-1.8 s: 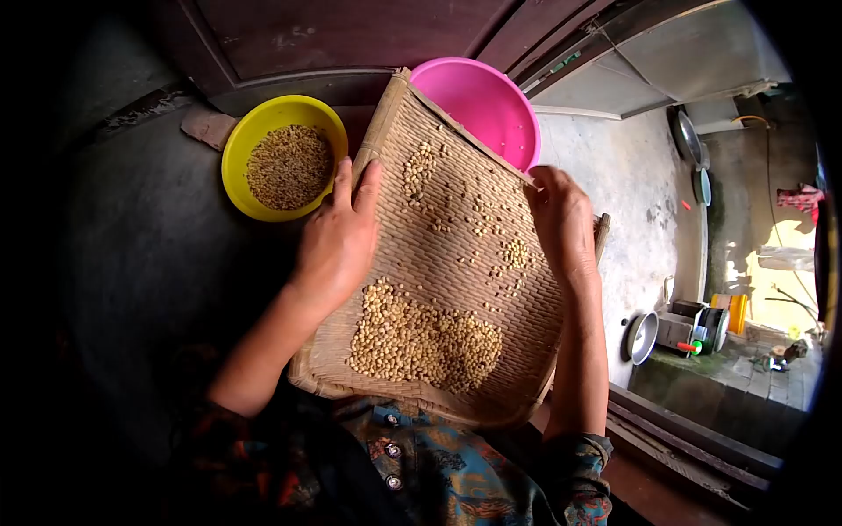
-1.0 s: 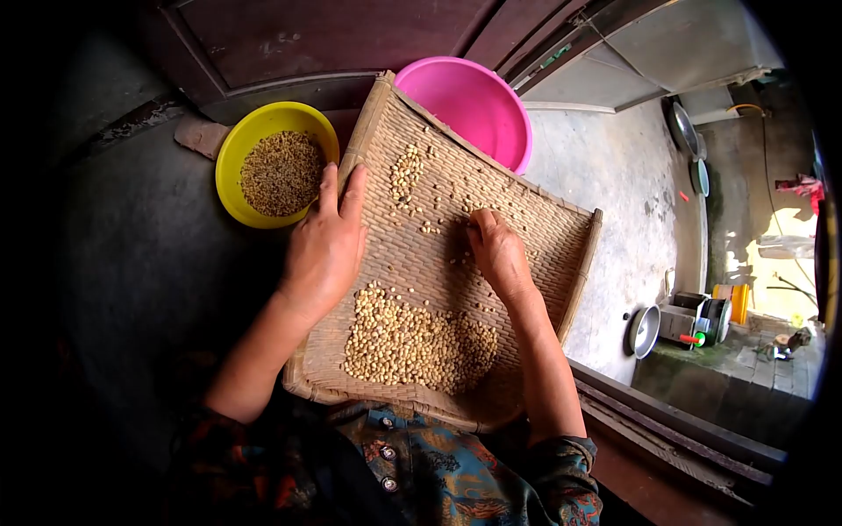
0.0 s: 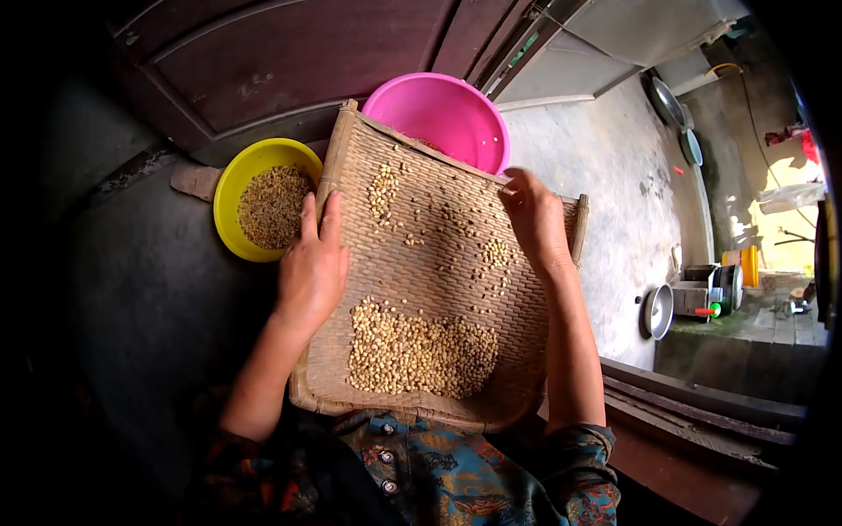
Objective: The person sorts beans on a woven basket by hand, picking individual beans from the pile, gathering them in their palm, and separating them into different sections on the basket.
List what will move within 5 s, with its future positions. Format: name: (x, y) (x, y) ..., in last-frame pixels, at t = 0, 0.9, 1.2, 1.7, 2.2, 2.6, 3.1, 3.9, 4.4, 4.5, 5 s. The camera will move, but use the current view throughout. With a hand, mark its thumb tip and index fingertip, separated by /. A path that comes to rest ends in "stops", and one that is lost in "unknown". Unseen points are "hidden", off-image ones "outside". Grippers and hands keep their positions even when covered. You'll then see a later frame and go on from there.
right hand: (501, 196)/(507, 175) (483, 232)/(483, 229) (485, 229)/(483, 229) (463, 223)/(467, 218) (483, 197)/(487, 190) (451, 217)/(464, 213) (484, 188)/(485, 183) (457, 218)/(456, 212) (461, 303)/(470, 302) (453, 316)/(464, 317) (418, 269)/(418, 253)

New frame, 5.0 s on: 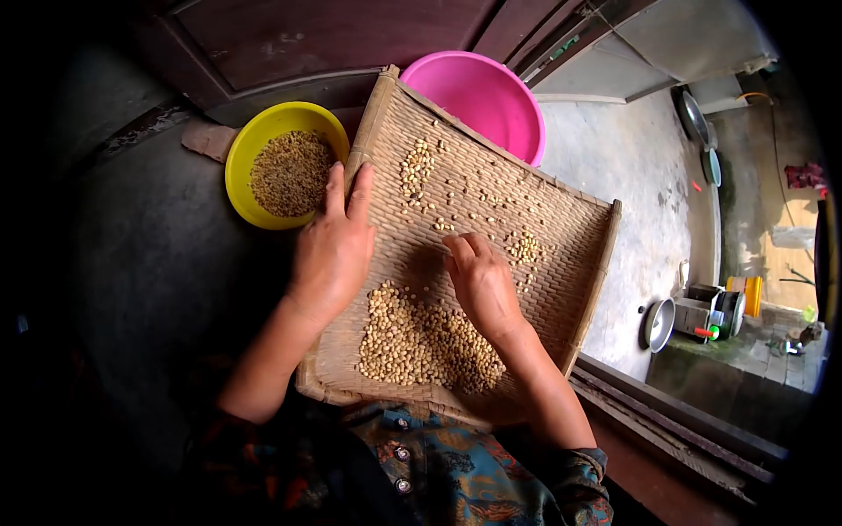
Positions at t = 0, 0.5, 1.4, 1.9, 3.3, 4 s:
woven bamboo winnowing basket: (460, 264) (458, 262) (459, 265) (457, 267) (457, 263) (478, 282)
single pale yellow bean: hidden hidden hidden hidden (451, 242) (487, 282)
left hand: (369, 229)/(361, 165) (370, 224)/(362, 162) (369, 229)/(361, 165) (370, 231)/(361, 166) (366, 231)/(359, 168) (402, 251)/(417, 210)
right hand: (448, 257)/(450, 240) (448, 238)/(447, 230) (543, 210)/(552, 184) (461, 269)/(462, 243) (462, 236)/(435, 208) (505, 285)/(473, 235)

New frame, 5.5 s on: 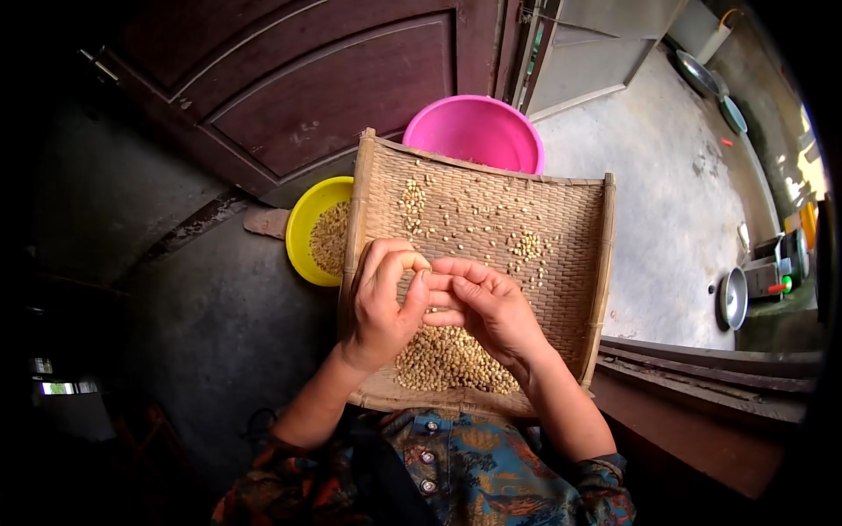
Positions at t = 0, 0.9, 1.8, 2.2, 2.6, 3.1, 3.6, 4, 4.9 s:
left hand: (423, 276)/(420, 266) (296, 192)/(282, 182) (492, 268)/(493, 257) (477, 270)/(485, 261) (482, 273)/(488, 258) (482, 268)/(482, 260) (458, 262)/(461, 256) (470, 259)/(472, 252) (547, 281)/(570, 244)
right hand: (457, 274)/(432, 264) (505, 118)/(523, 92) (499, 384)/(495, 374) (503, 382)/(499, 367) (507, 384)/(500, 365) (503, 383)/(500, 366) (489, 381)/(490, 364) (482, 387)/(480, 371) (489, 382)/(490, 378)

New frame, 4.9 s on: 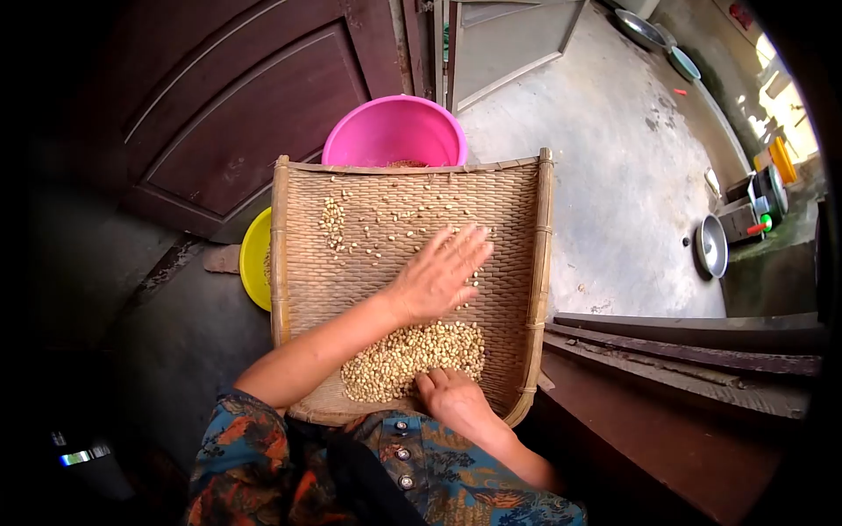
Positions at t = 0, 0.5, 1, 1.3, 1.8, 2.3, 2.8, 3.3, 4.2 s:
left hand: (473, 280)/(490, 237) (467, 272)/(485, 237) (401, 222)/(418, 198) (425, 190)/(426, 182) (403, 178)/(405, 174) (420, 213)/(422, 209) (421, 210)/(425, 203) (423, 215)/(424, 217) (430, 211)/(434, 205)

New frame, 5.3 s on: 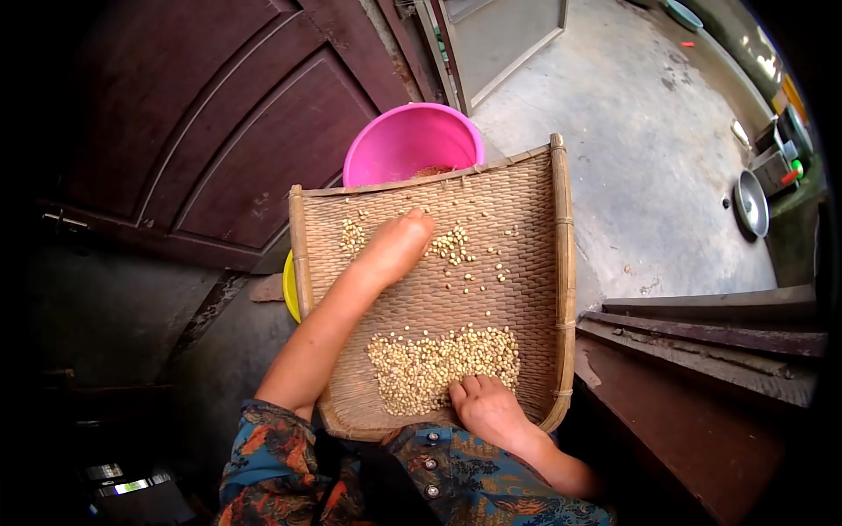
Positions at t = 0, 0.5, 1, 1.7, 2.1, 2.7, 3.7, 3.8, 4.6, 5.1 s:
left hand: (424, 238)/(418, 236) (387, 141)/(387, 129) (404, 218)/(408, 210) (409, 226)/(407, 220) (385, 152)/(381, 145) (445, 248)/(447, 233) (411, 174)/(411, 168) (396, 143)/(397, 138) (451, 249)/(452, 233) (455, 255)/(458, 241)

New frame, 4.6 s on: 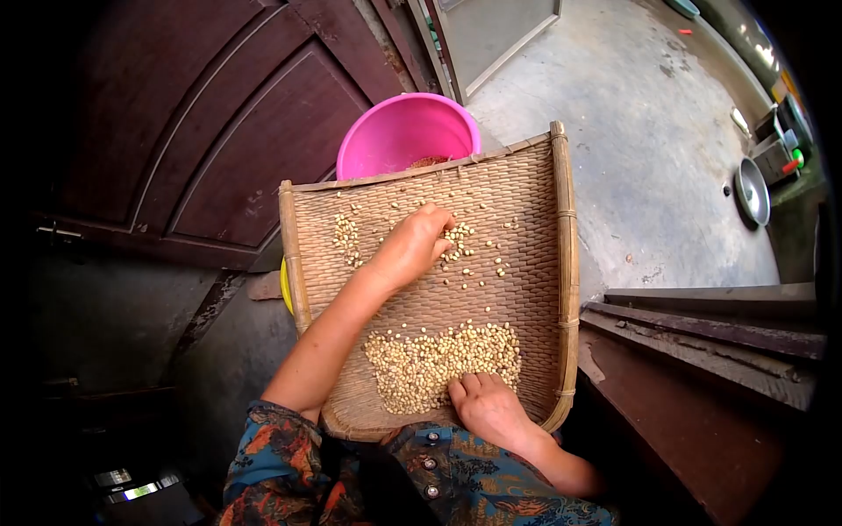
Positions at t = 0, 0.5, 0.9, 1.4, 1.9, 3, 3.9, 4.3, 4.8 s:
left hand: (448, 243)/(448, 226) (451, 249)/(454, 235) (451, 247)/(450, 238) (434, 209)/(433, 203) (431, 244)/(442, 230) (423, 232)/(429, 227) (428, 247)/(429, 238) (418, 249)/(418, 243) (390, 179)/(391, 171)

